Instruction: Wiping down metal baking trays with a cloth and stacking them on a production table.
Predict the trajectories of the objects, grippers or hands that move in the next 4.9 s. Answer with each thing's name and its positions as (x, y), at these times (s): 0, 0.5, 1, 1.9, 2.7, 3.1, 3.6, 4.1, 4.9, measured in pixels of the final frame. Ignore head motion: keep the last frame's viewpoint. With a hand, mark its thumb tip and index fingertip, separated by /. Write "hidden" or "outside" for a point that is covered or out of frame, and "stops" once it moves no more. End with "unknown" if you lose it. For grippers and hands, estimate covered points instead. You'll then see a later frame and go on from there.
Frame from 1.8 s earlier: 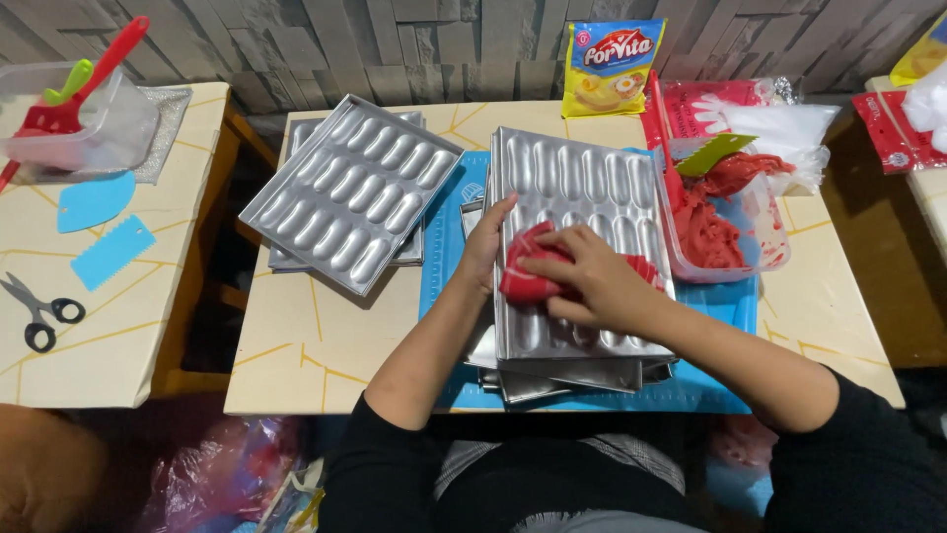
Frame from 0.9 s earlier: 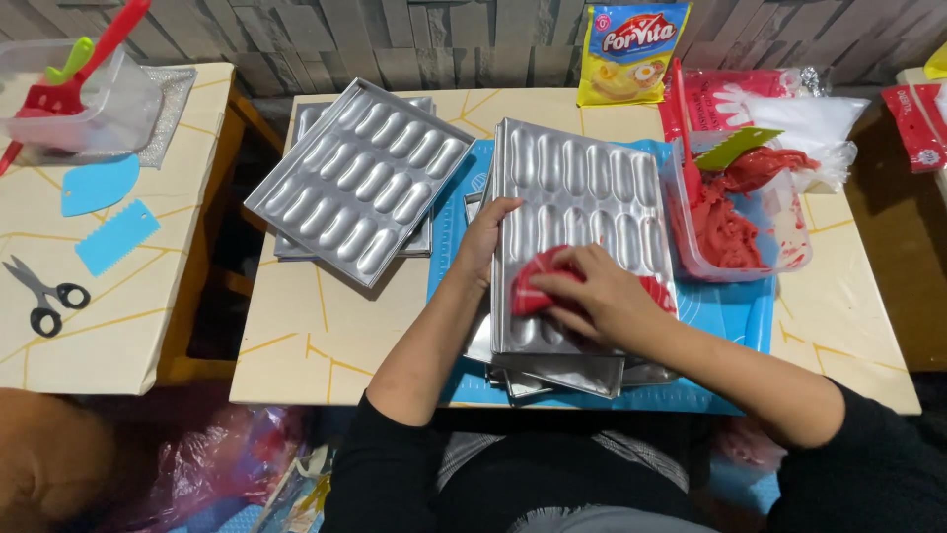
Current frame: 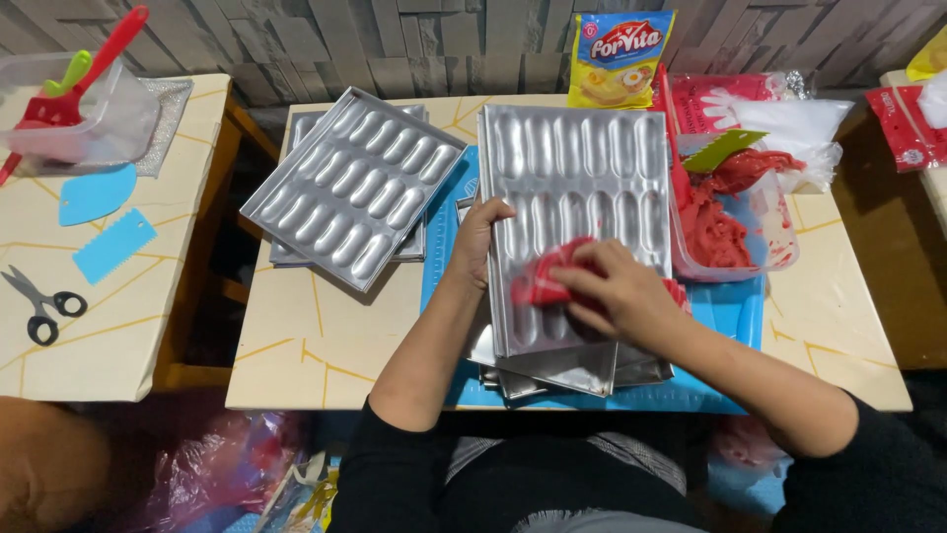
flat metal baking tray with oval molds: (579, 227) (593, 235) (560, 230) (566, 184) (544, 193) (535, 206) (526, 203) (528, 204) (523, 231)
red cloth with white stripes: (562, 275) (575, 179) (567, 293) (713, 220) (655, 218) (573, 188) (535, 213) (540, 183) (604, 148)
left hand: (514, 210)/(512, 191) (516, 232)/(518, 208) (486, 223)/(497, 204) (414, 178)/(480, 181) (472, 257)/(519, 234) (482, 282)/(531, 260) (466, 258)/(527, 224) (460, 272)/(515, 236) (417, 268)/(485, 239)
right hand: (569, 303)/(553, 276) (569, 206)/(559, 176) (566, 328)/(548, 293) (698, 178)/(689, 174) (676, 191)/(689, 159) (569, 179)/(576, 148) (539, 232)/(539, 182) (541, 220)/(542, 169) (615, 164)/(612, 121)

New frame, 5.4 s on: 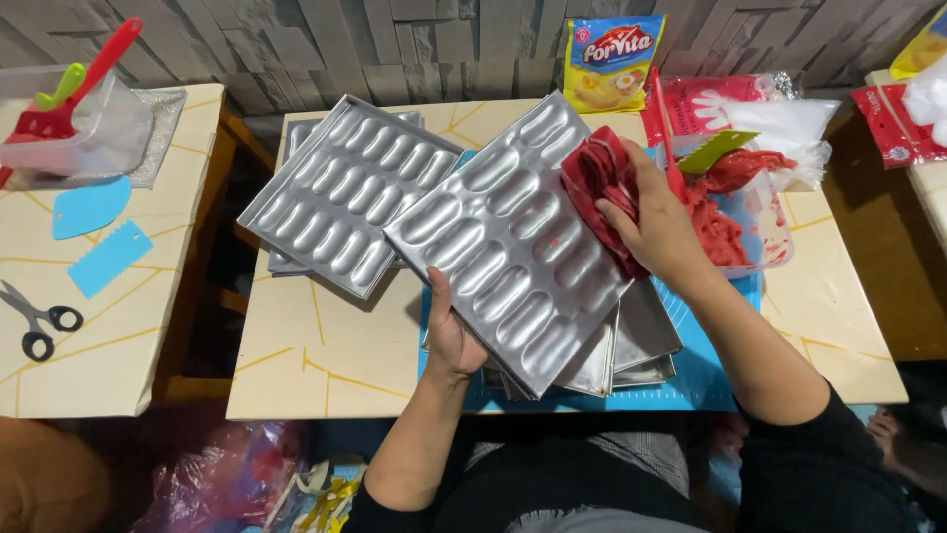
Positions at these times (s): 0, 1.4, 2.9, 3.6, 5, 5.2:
flat metal baking tray with oval molds: (525, 241) (520, 228) (534, 220) (508, 209) (514, 232) (545, 229)
red cloth with white stripes: (604, 192) (565, 207) (527, 284) (580, 236) (611, 198) (512, 312)
left hand: (425, 267)/(488, 241) (417, 263)/(479, 236) (437, 263)/(508, 235) (398, 263)/(463, 227) (410, 275)/(474, 244) (437, 285)/(496, 263)
right hand: (595, 199)/(622, 133) (553, 251)/(560, 211) (506, 311)/(491, 292) (572, 267)/(563, 243) (595, 221)/(592, 199) (493, 348)/(478, 330)

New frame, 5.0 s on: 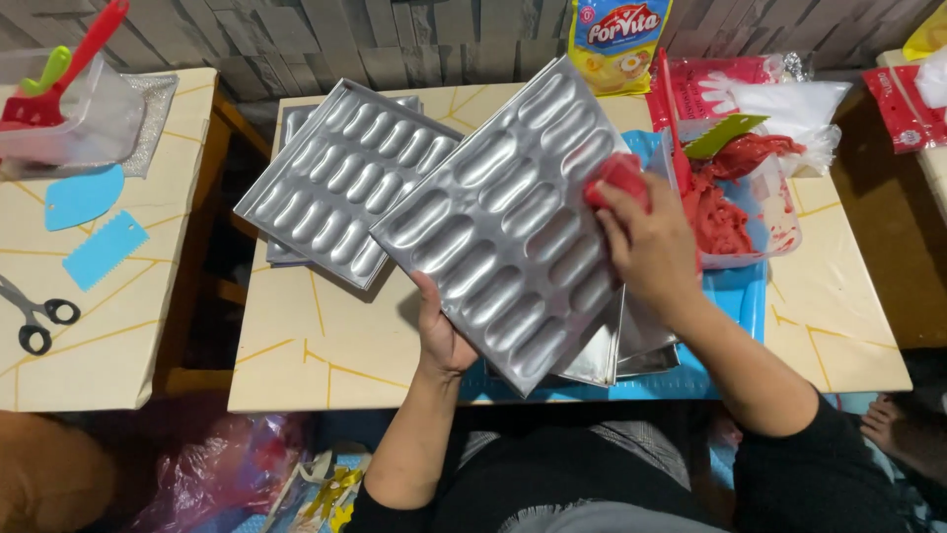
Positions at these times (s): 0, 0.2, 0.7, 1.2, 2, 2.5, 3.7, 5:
flat metal baking tray with oval molds: (518, 222) (557, 216) (598, 243) (579, 248) (512, 204) (548, 244) (613, 317) (613, 317)
deep-rimmed metal baking tray with oval molds: (349, 181) (349, 181) (349, 181) (349, 181) (349, 181) (349, 181) (349, 181) (298, 122)
red cloth with white stripes: (618, 187) (516, 304) (514, 244) (545, 196) (674, 219) (710, 322) (764, 315) (779, 297)
left hand: (412, 267)/(477, 234) (440, 276)/(499, 254) (445, 268)/(517, 251) (434, 274)/(492, 245) (372, 250)/(426, 220) (443, 253)/(408, 237) (318, 261)/(306, 251) (241, 212)/(237, 201)
right hand: (601, 210)/(599, 188) (497, 340)/(482, 322) (494, 284)/(481, 259) (518, 231)/(507, 200) (640, 210)/(663, 153) (679, 279)/(675, 246) (766, 271)/(767, 236) (816, 238)/(788, 228)

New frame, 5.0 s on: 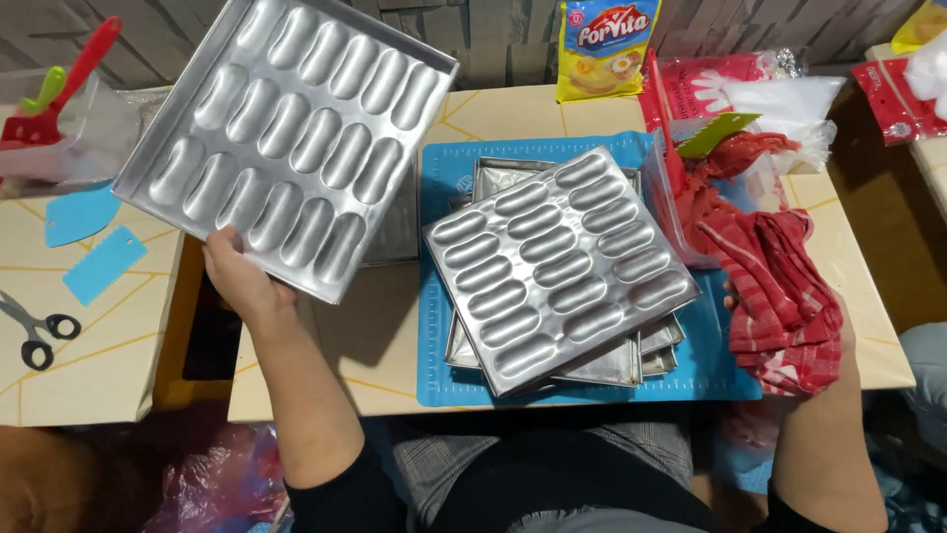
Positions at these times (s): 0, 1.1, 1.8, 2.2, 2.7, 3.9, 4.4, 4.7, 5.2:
deep-rimmed metal baking tray with oval molds: (289, 136) (536, 208) (613, 213) (599, 220) (595, 225) (583, 209) (588, 221) (532, 204) (545, 236)
red cloth with white stripes: (772, 299) (623, 135) (538, 164) (575, 145) (618, 139) (541, 267) (561, 245) (612, 188) (615, 118)
left hand: (235, 227)/(230, 216) (420, 268)/(408, 235) (478, 256)/(469, 219) (489, 255)/(471, 208) (497, 264)/(465, 210) (434, 219)/(474, 206) (438, 217)/(480, 209) (392, 231)/(443, 205) (423, 265)/(450, 235)
right hand: (807, 240)/(780, 230) (603, 161)/(630, 112) (547, 222)/(534, 167) (582, 199)/(565, 144) (588, 179)/(604, 132) (520, 312)/(480, 296) (531, 284)/(500, 266) (600, 220)/(584, 187) (608, 134)/(602, 87)

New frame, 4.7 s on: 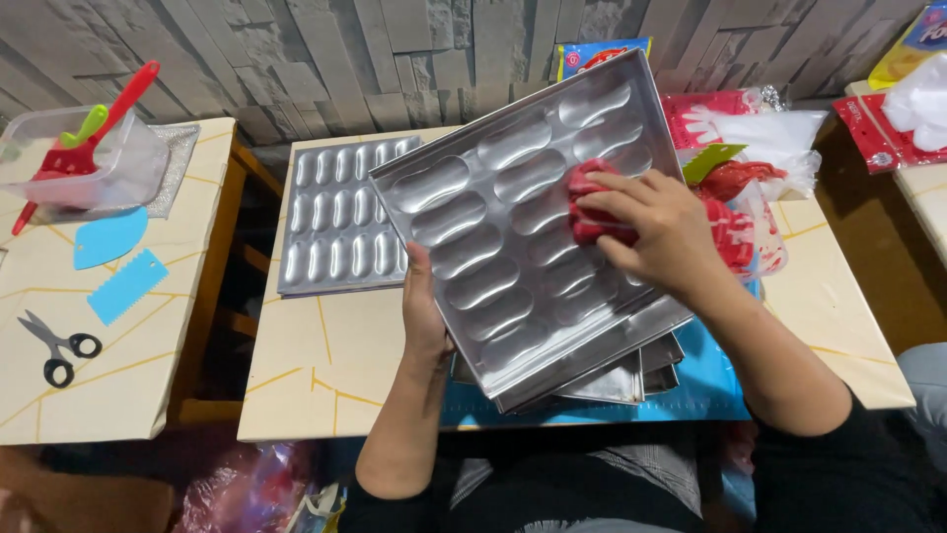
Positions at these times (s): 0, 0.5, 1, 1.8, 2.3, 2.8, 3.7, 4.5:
deep-rimmed metal baking tray with oval molds: (536, 219) (548, 249) (551, 230) (548, 155) (525, 154) (508, 140) (499, 137) (499, 135)
red cloth with white stripes: (610, 207) (611, 144) (546, 216) (589, 180) (614, 154) (573, 157) (616, 121) (633, 94)
left hand: (406, 245)/(453, 222) (434, 278)/(459, 251) (443, 257)/(465, 235) (425, 144)/(458, 141) (410, 151)/(451, 135) (416, 181)/(443, 171) (420, 189)/(447, 175) (415, 199)/(445, 181)
right hand: (599, 237)/(583, 206) (605, 158)/(598, 117) (559, 255)/(532, 189) (604, 231)/(609, 168) (608, 214)/(627, 140) (570, 216)/(594, 147) (617, 178)/(642, 125) (635, 154)/(657, 98)

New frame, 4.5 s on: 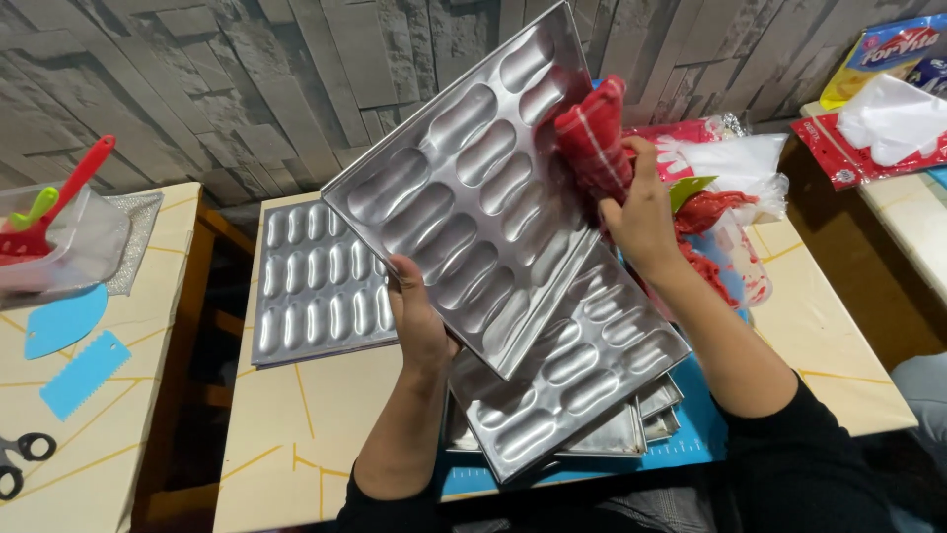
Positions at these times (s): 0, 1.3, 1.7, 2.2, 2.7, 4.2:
deep-rimmed metal baking tray with oval molds: (466, 192) (484, 190) (483, 201) (527, 241) (672, 214) (769, 254)
red cloth with white stripes: (596, 141) (473, 244) (592, 160) (691, 163) (818, 209) (797, 382)
left hand: (385, 266)/(415, 242) (415, 248)/(436, 230) (407, 253)/(423, 238) (407, 241)/(456, 233) (619, 369)/(613, 312) (695, 376)/(663, 361)
right hand: (605, 197)/(620, 143) (523, 307)/(500, 250) (606, 216)/(622, 161) (678, 187)/(663, 177) (792, 229)/(790, 214) (753, 377)/(773, 381)

